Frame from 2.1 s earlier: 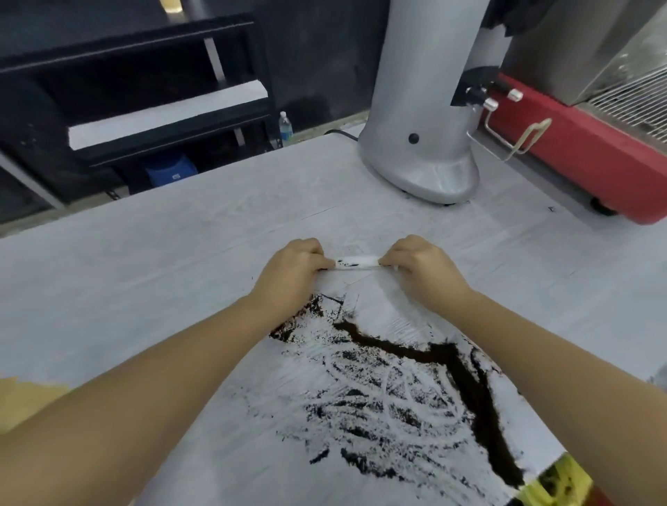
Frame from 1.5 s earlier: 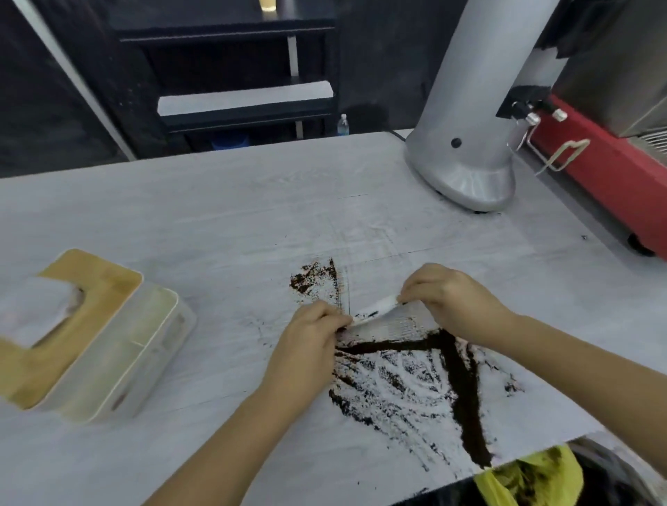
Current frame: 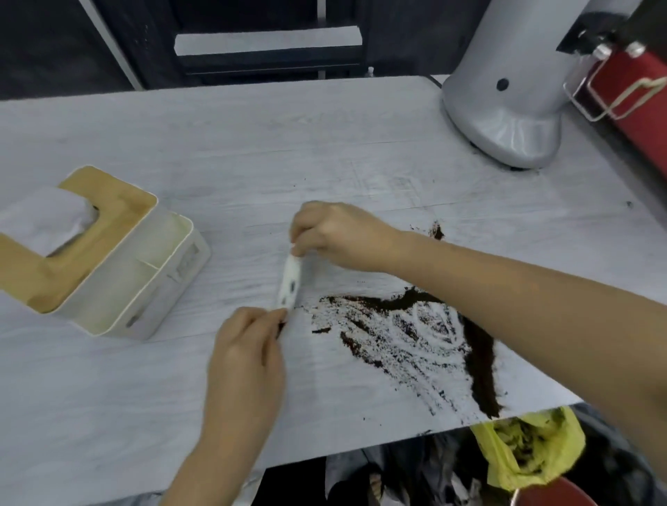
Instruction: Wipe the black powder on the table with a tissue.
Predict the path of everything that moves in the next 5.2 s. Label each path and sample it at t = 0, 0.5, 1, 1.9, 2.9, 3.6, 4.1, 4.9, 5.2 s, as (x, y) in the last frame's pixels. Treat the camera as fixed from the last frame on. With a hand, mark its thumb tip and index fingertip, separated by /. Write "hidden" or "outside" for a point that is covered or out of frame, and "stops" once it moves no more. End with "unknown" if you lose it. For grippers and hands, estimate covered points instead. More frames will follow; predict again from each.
white tissue stained with black powder: (290, 283) (396, 302) (323, 319) (433, 328) (462, 349) (494, 308) (297, 243) (513, 275) (542, 305)
left hand: (270, 336)/(283, 314) (408, 369)/(409, 335) (295, 367)/(314, 352) (416, 409)/(437, 363) (468, 411)/(472, 379) (481, 350)/(497, 330) (284, 285)/(289, 266) (470, 312)/(498, 293) (485, 331)/(518, 318)
right hand: (308, 249)/(301, 250) (401, 275)/(389, 272) (359, 277)/(339, 289) (444, 282)/(429, 294) (460, 304)/(448, 310) (525, 271)/(502, 277) (326, 213)/(308, 222) (537, 246)/(525, 253) (586, 285)/(564, 291)

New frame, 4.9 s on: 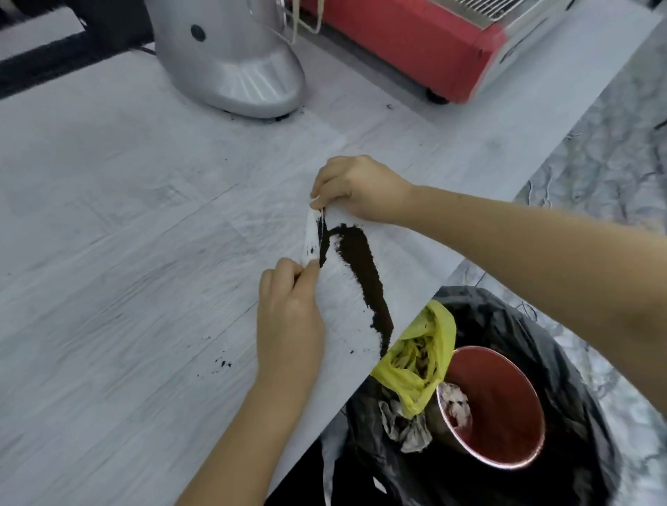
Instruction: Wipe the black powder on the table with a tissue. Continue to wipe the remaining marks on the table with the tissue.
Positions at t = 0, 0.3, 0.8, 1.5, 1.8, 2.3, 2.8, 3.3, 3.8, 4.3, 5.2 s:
white tissue stained with black powder: (314, 236) (349, 249) (388, 285) (297, 329) (204, 364) (382, 326) (436, 344) (426, 345) (425, 346) (423, 352) (423, 352)
left hand: (298, 294)/(311, 261) (319, 303)/(338, 274) (364, 345)/(382, 313) (257, 401)/(278, 370) (168, 455)/(183, 414) (361, 395)/(372, 362) (418, 360)/(425, 345) (411, 353)/(409, 336) (405, 359)/(411, 361) (403, 403)/(413, 357) outside
right hand: (317, 197)/(319, 204) (372, 211)/(366, 221) (416, 239)/(402, 251) (341, 267)/(318, 286) (240, 306)/(219, 322) (400, 281)/(389, 286) (465, 347)/(449, 346) (424, 364)/(424, 358) (428, 366)/(423, 355) (446, 388)/(441, 354) outside

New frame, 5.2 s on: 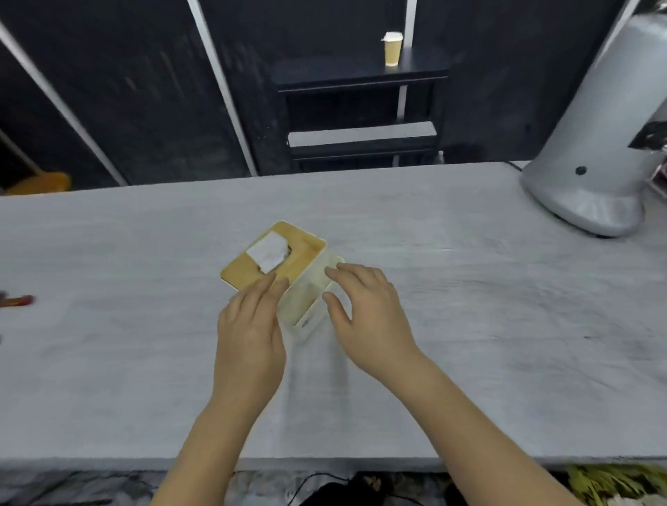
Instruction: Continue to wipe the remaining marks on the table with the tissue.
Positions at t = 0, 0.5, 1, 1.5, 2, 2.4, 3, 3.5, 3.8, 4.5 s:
clean white tissue: (268, 251) (263, 254) (287, 189) (466, 252) (453, 363) (446, 383) (448, 366) (495, 234) (538, 211) (487, 265)
left hand: (268, 312)/(281, 283) (270, 277)/(240, 252) (281, 274)/(239, 244) (425, 242)/(439, 236) (428, 342)/(446, 336) (416, 364)/(423, 359) (411, 364)/(433, 355) (457, 234)/(475, 233) (506, 205)/(521, 206) (465, 250)/(477, 260)
right hand: (329, 293)/(328, 272) (273, 247)/(276, 251) (335, 163)/(328, 167) (532, 217)/(522, 227) (508, 377)/(486, 349) (502, 385)/(479, 366) (497, 388)/(467, 368) (539, 255)/(511, 243) (578, 245)/(558, 231) (499, 297)/(492, 293)

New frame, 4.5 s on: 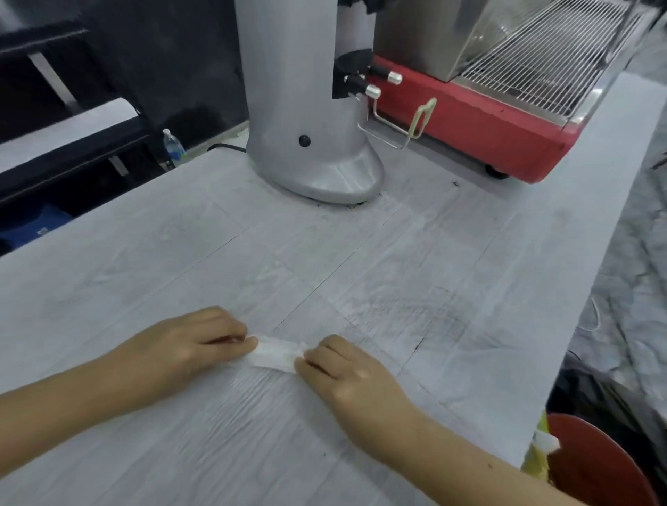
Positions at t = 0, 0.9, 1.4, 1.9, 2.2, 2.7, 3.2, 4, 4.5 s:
clean white tissue: (276, 354) (378, 212) (391, 291) (478, 227) (487, 186) (436, 253) (497, 227) (479, 319) (463, 303)
left hand: (234, 348)/(262, 338) (357, 218)/(355, 220) (353, 292)/(374, 284) (430, 218)/(451, 220) (450, 181)/(465, 177) (416, 239)/(401, 244) (444, 223)/(472, 221) (435, 304)/(458, 301) (413, 285)/(432, 289)
right hand: (317, 375)/(306, 372) (405, 214)/(396, 211) (431, 297)/(421, 302) (523, 245)/(504, 236) (524, 210)/(507, 199) (474, 274)/(464, 273) (549, 238)/(524, 231) (537, 333)/(511, 336) (523, 330)/(493, 315)

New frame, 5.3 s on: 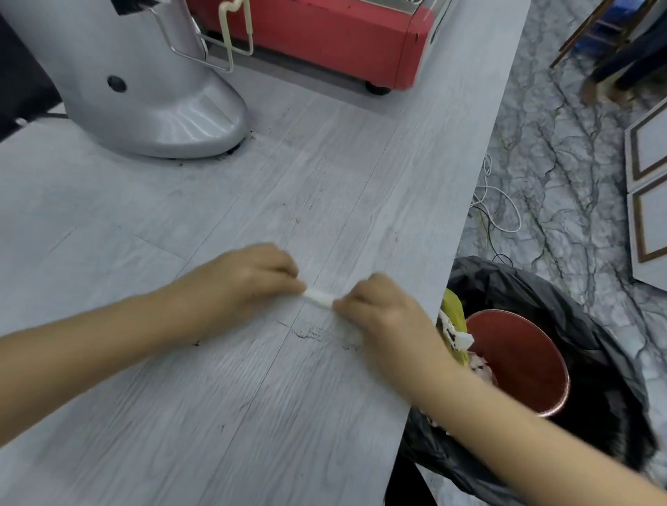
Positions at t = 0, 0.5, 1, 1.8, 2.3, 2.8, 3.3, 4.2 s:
clean white tissue: (319, 297) (379, 187) (336, 339) (300, 222) (260, 222) (219, 294) (206, 169) (73, 343)
left hand: (284, 285)/(304, 281) (350, 180)/(360, 181) (302, 318)/(316, 316) (266, 215)/(280, 214) (211, 217)/(235, 215) (172, 291)/(199, 282) (158, 179)/(179, 169) (5, 363)/(40, 343)
right hand: (367, 314)/(344, 309) (421, 191)/(402, 189) (372, 351)/(364, 351) (341, 231)/(331, 229) (315, 226)/(288, 224) (271, 309)/(251, 306) (260, 169)/(232, 167) (159, 336)/(127, 347)

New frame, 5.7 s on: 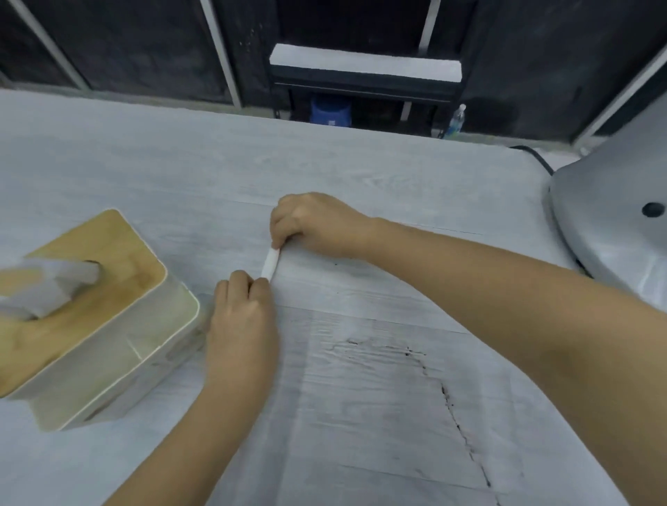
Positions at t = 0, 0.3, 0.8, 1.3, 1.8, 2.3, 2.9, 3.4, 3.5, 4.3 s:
clean white tissue: (271, 263) (382, 279) (309, 222) (391, 227) (391, 308) (185, 332) (310, 409) (102, 463) (147, 469) (70, 490)
left hand: (238, 323)/(254, 301) (363, 324)/(374, 307) (289, 264)/(301, 249) (369, 264)/(378, 249) (352, 354)/(371, 334) (150, 391)/(167, 361) (273, 460)/(291, 433) outside/(86, 493) outside outside
right hand: (290, 241)/(284, 249) (395, 250)/(386, 259) (331, 193)/(316, 205) (402, 203)/(396, 211) (430, 282)/(405, 288) (220, 299)/(202, 312) (338, 368)/(321, 380) (136, 428)/(121, 440) (179, 423)/(165, 435) (124, 447)/(112, 454)

